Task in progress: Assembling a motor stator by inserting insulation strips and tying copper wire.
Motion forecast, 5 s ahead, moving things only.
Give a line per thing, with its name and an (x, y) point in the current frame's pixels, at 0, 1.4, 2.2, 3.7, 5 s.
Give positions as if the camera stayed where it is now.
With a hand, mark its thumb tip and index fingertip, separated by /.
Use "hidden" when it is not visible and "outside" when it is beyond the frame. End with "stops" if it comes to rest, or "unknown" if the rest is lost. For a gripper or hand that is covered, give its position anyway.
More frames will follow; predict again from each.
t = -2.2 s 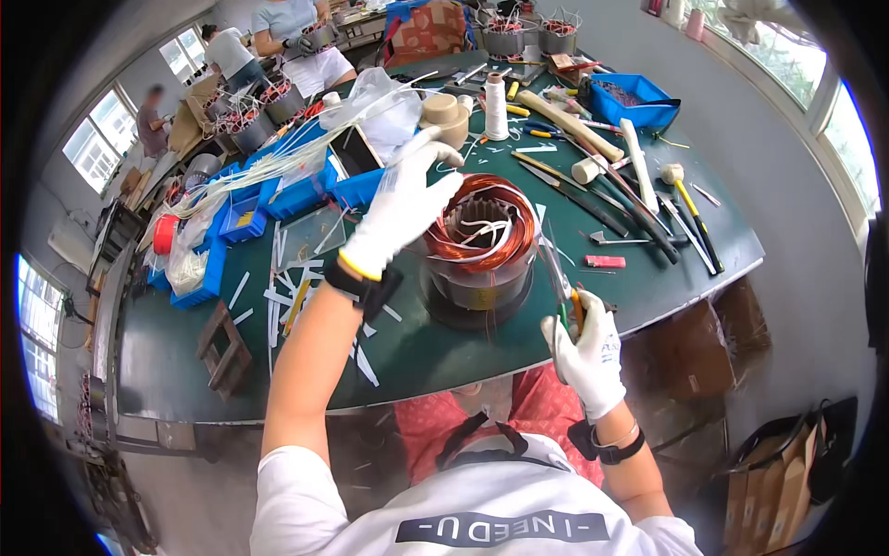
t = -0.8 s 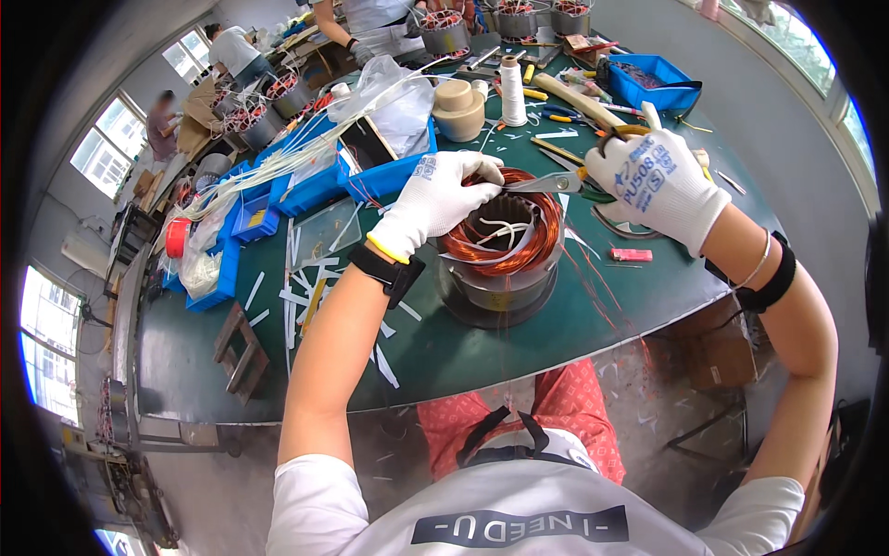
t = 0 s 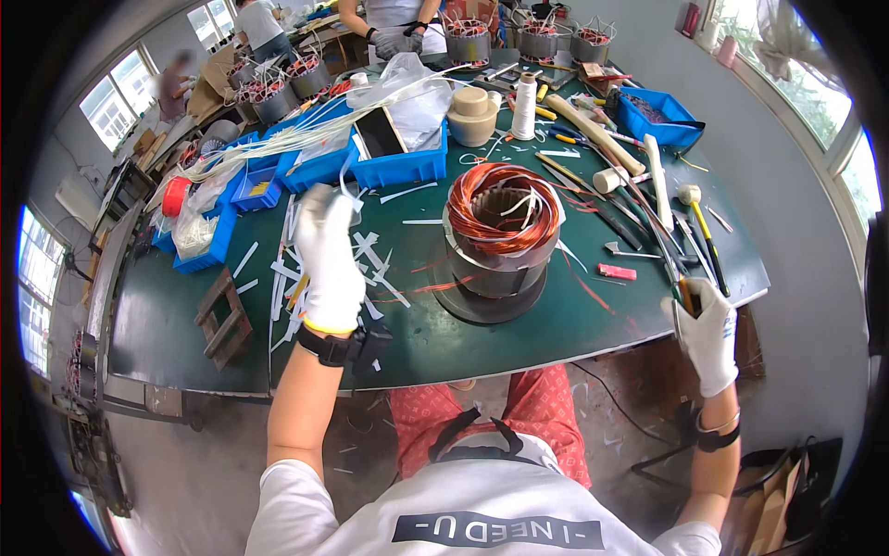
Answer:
scissors with yellow and green handles: (678, 285) (599, 204) (571, 175) (630, 288) (571, 254)
left hand: (342, 199)/(331, 183) (498, 183)/(503, 177) (505, 181)/(509, 176) (505, 183)/(515, 150) (496, 177)/(495, 170)
right hand: (665, 302)/(681, 290) (605, 236)/(628, 210) (596, 194)/(597, 166) (615, 313)/(638, 296) (555, 273)/(583, 279)

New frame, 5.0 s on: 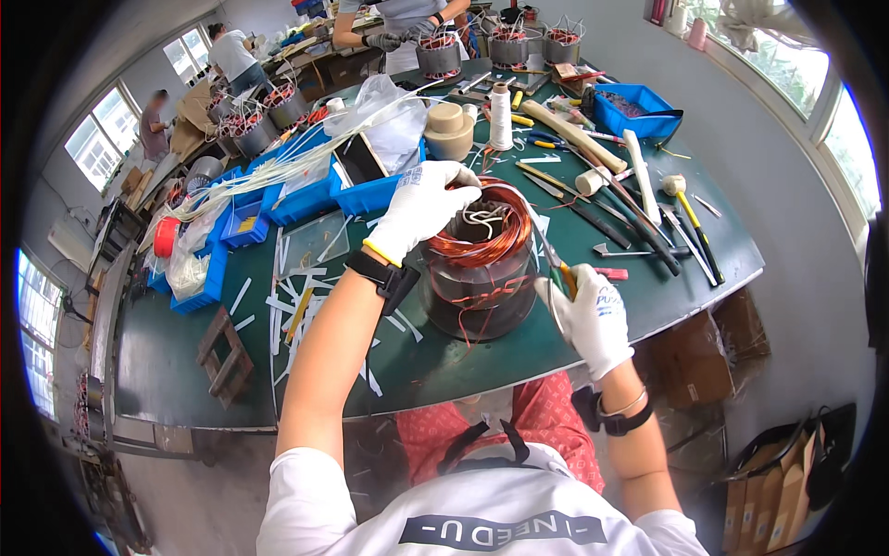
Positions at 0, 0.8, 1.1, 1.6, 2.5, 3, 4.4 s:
scissors with yellow and green handles: (556, 265) (557, 192) (537, 185) (640, 196) (656, 217) stops
left hand: (474, 196)/(472, 189) (480, 194)/(484, 191) (482, 195)/(486, 188) (477, 202)/(488, 185) (494, 228)/(475, 230) (471, 190)/(462, 190) (479, 191)/(464, 162)
right hand: (542, 285)/(571, 288) (579, 215)/(583, 190) (561, 205)/(565, 174) (626, 203)/(646, 196) (533, 177)/(529, 174) (546, 188)/(542, 187) (490, 194)/(495, 182)

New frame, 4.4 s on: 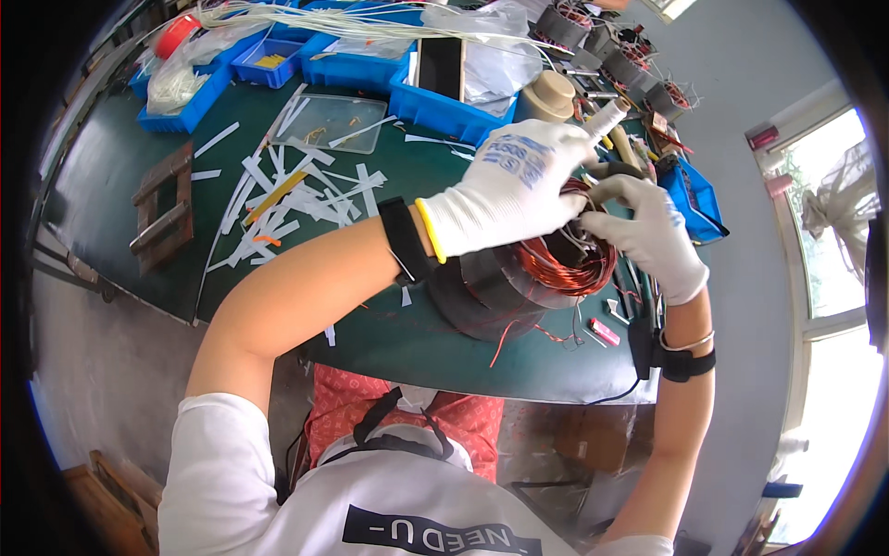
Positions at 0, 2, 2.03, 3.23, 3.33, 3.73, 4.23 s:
left hand: (579, 200)/(586, 162) (551, 230)/(547, 158) (549, 227)/(542, 160) (611, 143)/(613, 140) (618, 155)/(618, 129) (556, 201)/(541, 183) (532, 212)/(526, 173)
right hand: (589, 213)/(593, 200) (593, 205)/(604, 189) (586, 206)/(600, 183) (585, 217)/(581, 204) (585, 218)/(580, 206) (588, 223)/(585, 212) (564, 218)/(571, 187)

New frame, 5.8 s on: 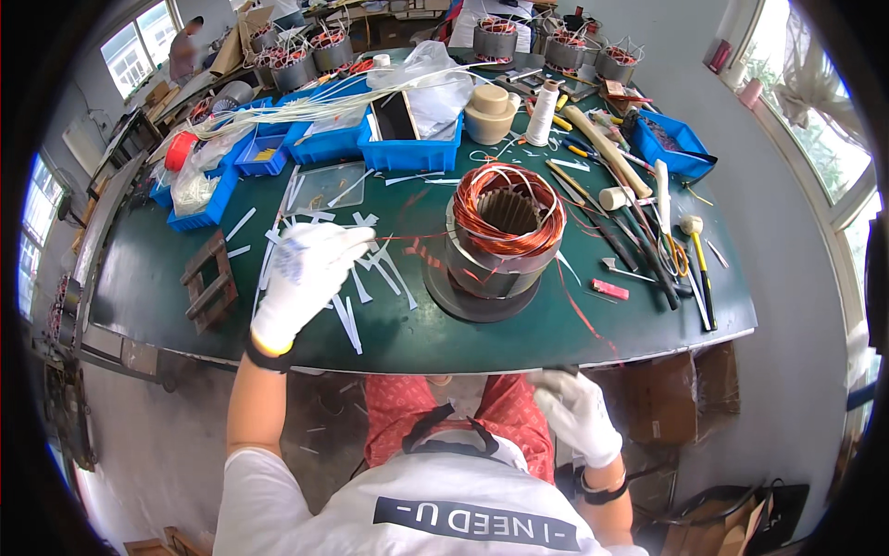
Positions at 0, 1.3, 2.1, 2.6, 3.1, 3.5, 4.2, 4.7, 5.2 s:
spool of white thread: (542, 114) (542, 114) (542, 114) (542, 114) (548, 100) outside (548, 137) (552, 100) (552, 100)
length of white binding cord: hidden hidden hidden hidden hidden outside (469, 145) (552, 75) (724, 209)
left hand: (359, 252)/(363, 236) (411, 86)/(421, 90) (458, 240)/(462, 188) (476, 264)/(473, 218) (435, 249)/(415, 201) outside (368, 16)/(405, 32) outside/(515, 10) (109, 511)/(116, 508)
right hand: (540, 392)/(538, 372) (651, 241)/(649, 193) (679, 235)/(671, 207) (649, 106)/(641, 97) (561, 90)/(564, 76) outside (551, 123)/(552, 111) (562, 23)/(564, 34) (758, 85)/(755, 91)

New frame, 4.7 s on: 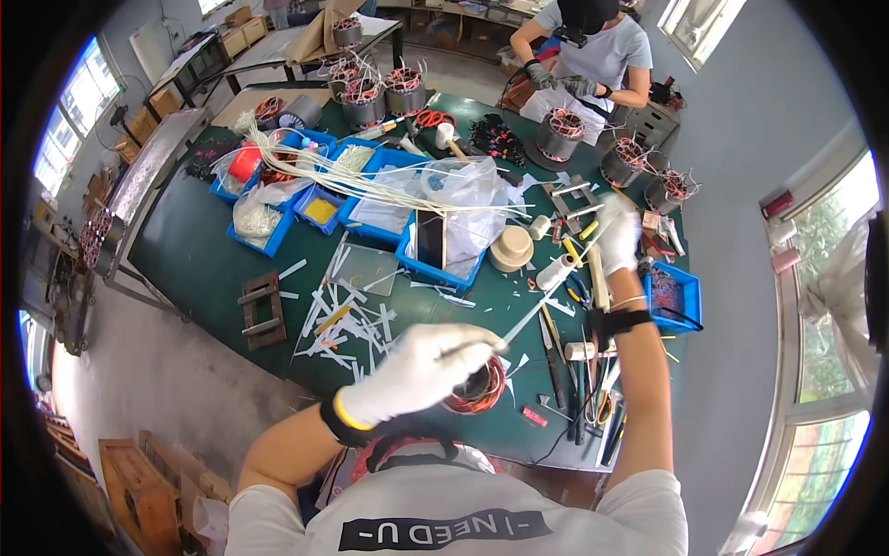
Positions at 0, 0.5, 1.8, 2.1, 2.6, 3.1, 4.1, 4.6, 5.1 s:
scissors with yellow and green handles: (599, 400) (599, 400) (599, 400) (599, 400) (599, 400) (598, 395) (578, 410) (616, 394) (601, 388)
length of white binding cord: (525, 320) (533, 476) (417, 311) (498, 351) (560, 306) (516, 338) (578, 360) (515, 363) (447, 303)
left hand: (469, 347)/(483, 341) (137, 449)/(141, 445) (263, 368)/(284, 359) (454, 334)/(465, 298) (524, 323)/(534, 315) (511, 310)/(542, 296) (578, 361)/(592, 335) (620, 329)/(615, 329) (410, 122)/(433, 126)
right hand: (597, 202)/(596, 209) (772, 286)/(769, 285) (611, 239)/(610, 231) (559, 274)/(558, 259) (613, 323)/(624, 307) (594, 401)/(606, 398) (581, 445)/(552, 406) (654, 386)/(586, 399) (598, 389)/(609, 393)

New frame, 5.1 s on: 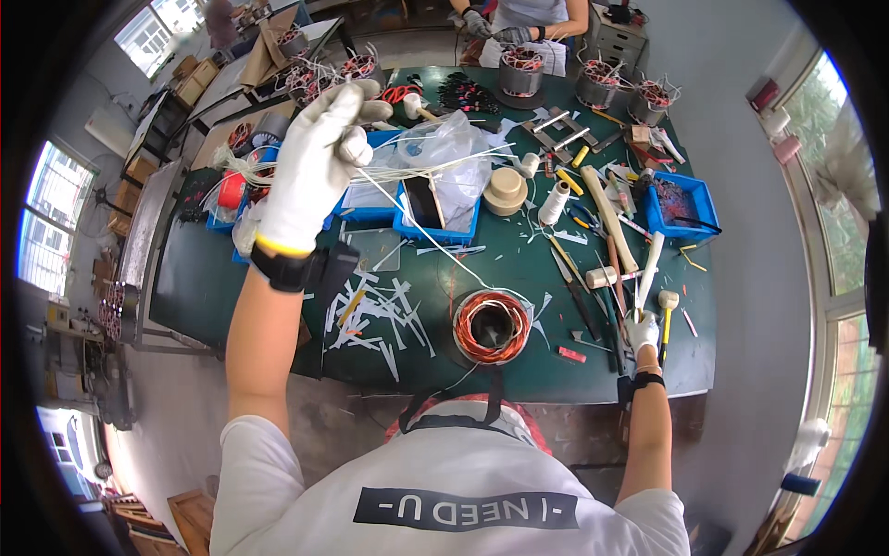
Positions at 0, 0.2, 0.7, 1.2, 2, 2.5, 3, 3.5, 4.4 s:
length of white binding cord: (438, 246) (425, 258) (448, 308) (427, 441) (424, 405) (491, 424) (474, 426) (494, 437) (471, 417)
thin wire lacing needle: hidden hidden hidden (572, 364) (578, 339) (507, 386) (495, 380) (542, 415) (477, 382)
left hand: (352, 88)/(377, 85) (278, 104)/(326, 79) (193, 162)/(208, 151) (161, 239)/(170, 228) (370, 403)/(363, 404) (480, 430)/(491, 430) (462, 436)/(469, 442) (462, 415)/(474, 418) (467, 423)/(477, 418)
right hand: (633, 317)/(645, 318) (630, 289)/(641, 270) (703, 403)/(708, 390) (699, 551)/(699, 549) (560, 355)/(560, 355) (474, 447)/(476, 445) (496, 416)/(487, 404) (532, 431)/(524, 428) (478, 417)/(474, 412)

